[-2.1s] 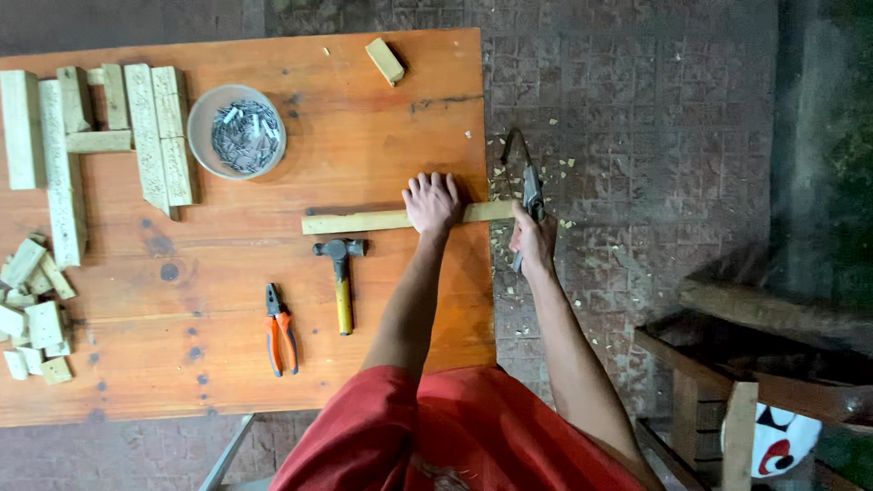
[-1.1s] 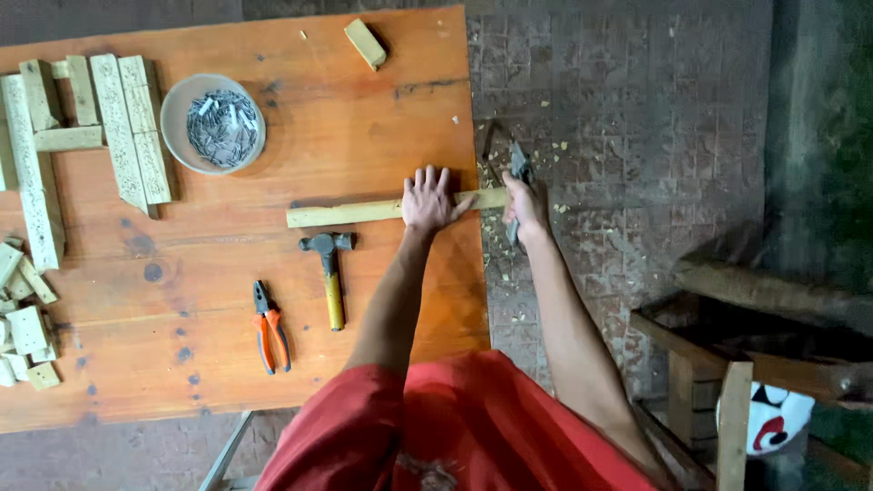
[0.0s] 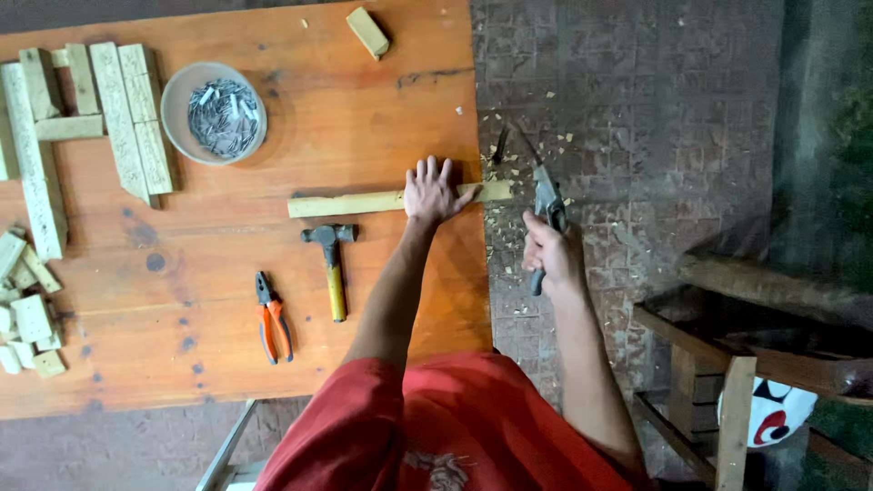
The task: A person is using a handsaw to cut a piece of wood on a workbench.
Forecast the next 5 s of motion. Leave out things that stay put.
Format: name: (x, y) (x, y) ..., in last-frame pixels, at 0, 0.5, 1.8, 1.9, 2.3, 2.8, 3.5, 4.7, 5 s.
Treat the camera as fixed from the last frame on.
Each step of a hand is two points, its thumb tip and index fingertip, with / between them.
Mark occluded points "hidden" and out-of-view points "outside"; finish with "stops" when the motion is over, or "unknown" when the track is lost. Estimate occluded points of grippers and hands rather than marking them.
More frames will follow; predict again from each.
hacksaw with grey handle: (544, 191) (521, 164) (526, 172) (528, 177) (538, 213) (535, 186) (530, 169) (532, 159) (533, 226)
right hand: (525, 211)/(539, 241) (502, 174)/(512, 198) (535, 197)/(513, 233) (539, 204)/(516, 240) (553, 248)/(525, 289) (547, 219)/(520, 248) (536, 202)/(517, 232) (541, 200)/(514, 229) (545, 277)/(517, 308)

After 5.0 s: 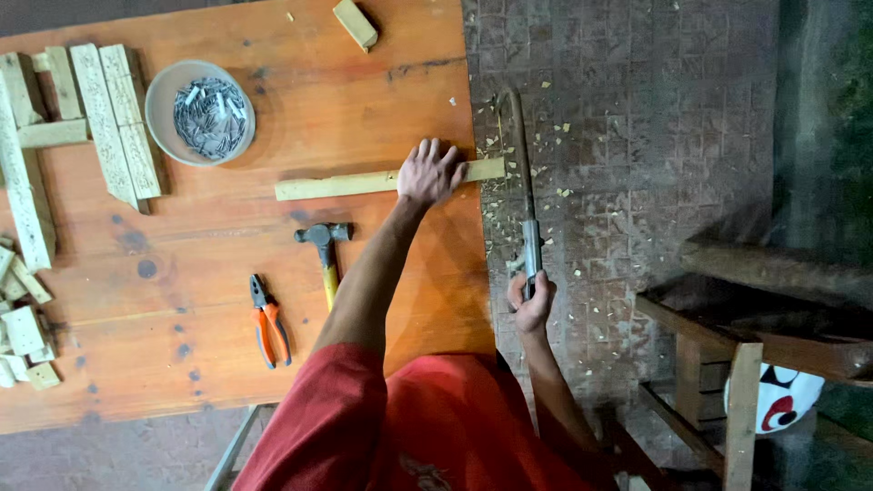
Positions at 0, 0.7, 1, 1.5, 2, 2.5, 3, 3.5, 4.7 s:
hacksaw with grey handle: (529, 215) (526, 211) (519, 139) (521, 188) (524, 211) (515, 145) (516, 145) (528, 209) (509, 125)
right hand: (544, 267)/(516, 300) (538, 263)/(510, 293) (532, 166)/(508, 198) (535, 231)/(511, 262) (541, 267)/(515, 299) (527, 183)/(506, 216) (531, 183)/(507, 216) (537, 251)/(518, 295) (494, 127)/(506, 150)

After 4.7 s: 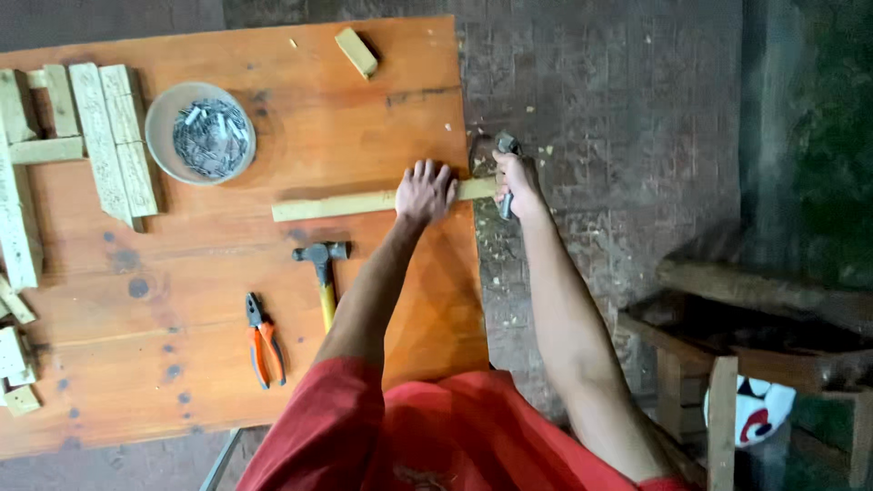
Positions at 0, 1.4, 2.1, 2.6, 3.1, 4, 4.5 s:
hacksaw with grey handle: (506, 147) (509, 155) (516, 170) (520, 176) (499, 156) (529, 190) (529, 183)
right hand: (492, 149)/(503, 171) (498, 157)/(500, 187) (505, 200)/(506, 234) (510, 205)/(513, 241) (488, 188)/(492, 210) (514, 208)/(533, 239) (520, 190)/(522, 208)

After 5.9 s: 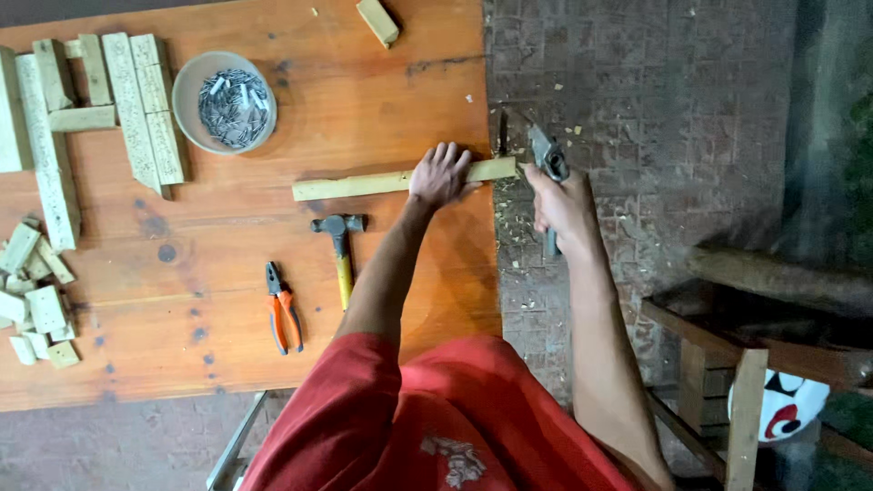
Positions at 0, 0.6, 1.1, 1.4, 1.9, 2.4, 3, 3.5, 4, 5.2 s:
hacksaw with grey handle: (543, 153) (524, 130) (551, 179) (525, 138) (537, 164) (529, 147) (542, 214) (531, 152) (537, 232) (574, 213)
right hand: (530, 167)/(534, 195) (511, 137)/(513, 162) (537, 207)/(543, 246) (510, 150)/(510, 184) (523, 199)/(524, 226) (511, 173)/(513, 202) (524, 260)/(527, 288) (512, 182)/(516, 204) (519, 287)/(525, 319) (559, 242)/(564, 275)

